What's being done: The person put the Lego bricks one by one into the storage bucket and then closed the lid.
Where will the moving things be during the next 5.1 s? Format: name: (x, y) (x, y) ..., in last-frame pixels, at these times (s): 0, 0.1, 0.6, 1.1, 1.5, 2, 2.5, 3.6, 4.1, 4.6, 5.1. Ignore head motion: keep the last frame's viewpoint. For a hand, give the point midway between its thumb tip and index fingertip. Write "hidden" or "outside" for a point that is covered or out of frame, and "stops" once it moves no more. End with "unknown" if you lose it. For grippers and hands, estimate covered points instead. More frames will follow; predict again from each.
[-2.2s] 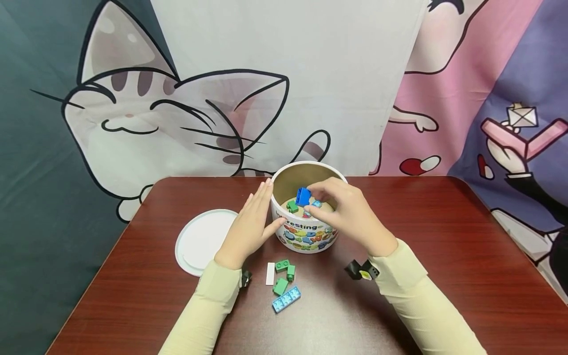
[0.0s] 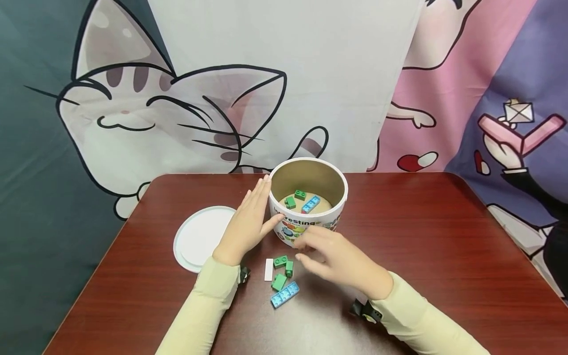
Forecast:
long light blue brick: (285, 295) (285, 295) (285, 295) (282, 298) (281, 301) (280, 297) (290, 270) (300, 197) (298, 173) (298, 181) (298, 198)
right hand: (295, 256) (293, 262) (285, 296) (282, 301) (284, 303) (280, 300) (288, 274) (301, 200) (299, 176) (301, 177) (305, 176)

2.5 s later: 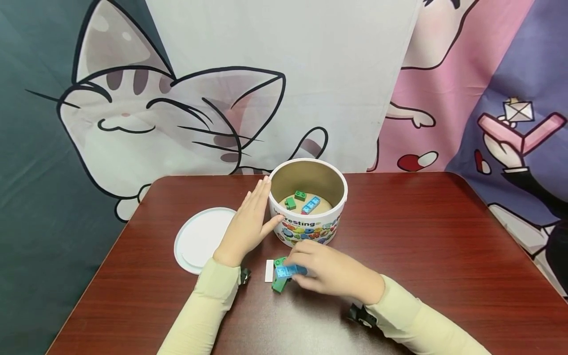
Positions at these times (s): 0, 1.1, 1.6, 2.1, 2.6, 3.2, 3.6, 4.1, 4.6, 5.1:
long light blue brick: (290, 271) (299, 198) (297, 174) (298, 182) (297, 199) stops
right hand: (287, 275) (301, 201) (299, 177) (300, 177) (304, 176) (301, 218) (296, 251) (294, 268) stops

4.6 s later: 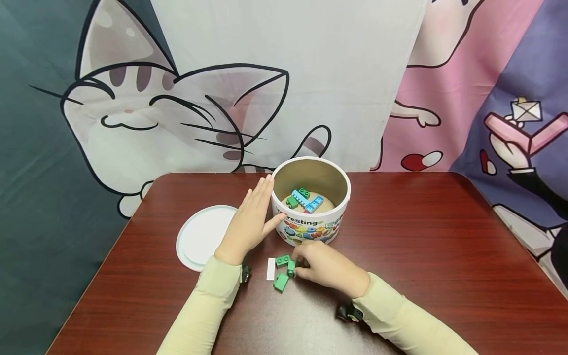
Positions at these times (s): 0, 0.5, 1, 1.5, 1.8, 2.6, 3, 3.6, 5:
small green brick: (291, 268) (292, 266) (294, 255) (297, 232) (302, 208) (309, 178) (317, 198) stops
right hand: (295, 270) (295, 269) (297, 256) (301, 235) (307, 212) (312, 176) (319, 173) (308, 209) (280, 286)

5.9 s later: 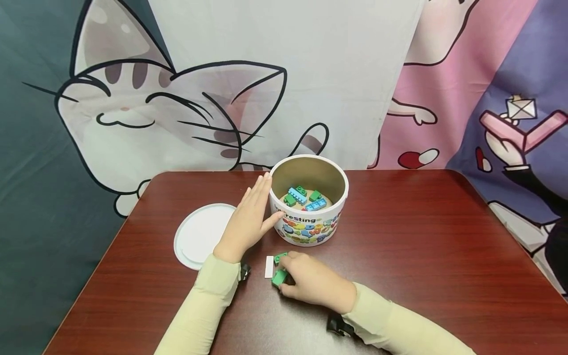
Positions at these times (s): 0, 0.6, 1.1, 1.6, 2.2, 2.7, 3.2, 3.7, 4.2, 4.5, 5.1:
small green brick: (280, 278) (286, 259) (291, 237) (307, 190) (294, 194) hidden hidden hidden hidden hidden hidden
right hand: (280, 283) (288, 265) (292, 242) (308, 193) (297, 194) (301, 188) (303, 216) (288, 248) (287, 259) (288, 262) (290, 263)

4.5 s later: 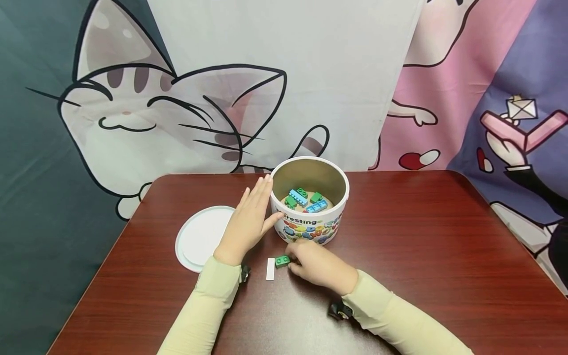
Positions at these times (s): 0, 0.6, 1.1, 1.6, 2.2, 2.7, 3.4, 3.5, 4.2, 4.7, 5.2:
small green brick: (282, 261) (282, 261) (283, 260) (285, 255) (293, 232) (309, 191) (307, 183) (309, 196) stops
right hand: (289, 264) (291, 265) (292, 265) (293, 259) (301, 238) (316, 198) (312, 178) (314, 177) (312, 197) (296, 247) (282, 269)

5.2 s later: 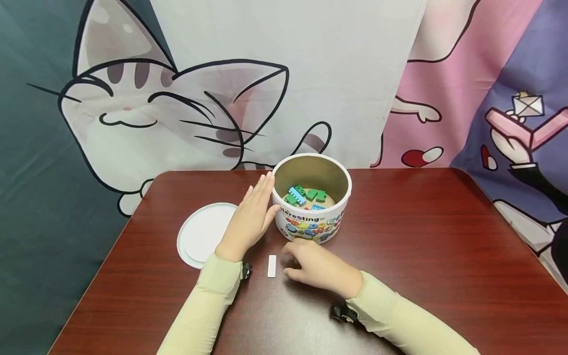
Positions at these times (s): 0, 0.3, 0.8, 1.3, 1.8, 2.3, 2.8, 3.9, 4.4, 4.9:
flat white tile brick: (272, 266) (272, 266) (272, 266) (271, 266) (271, 265) (277, 259) (281, 246) (309, 183) hidden hidden
right hand: (283, 266) (277, 267) (275, 270) (275, 270) (273, 270) (279, 265) (282, 253) (310, 186) (317, 181) (316, 193)

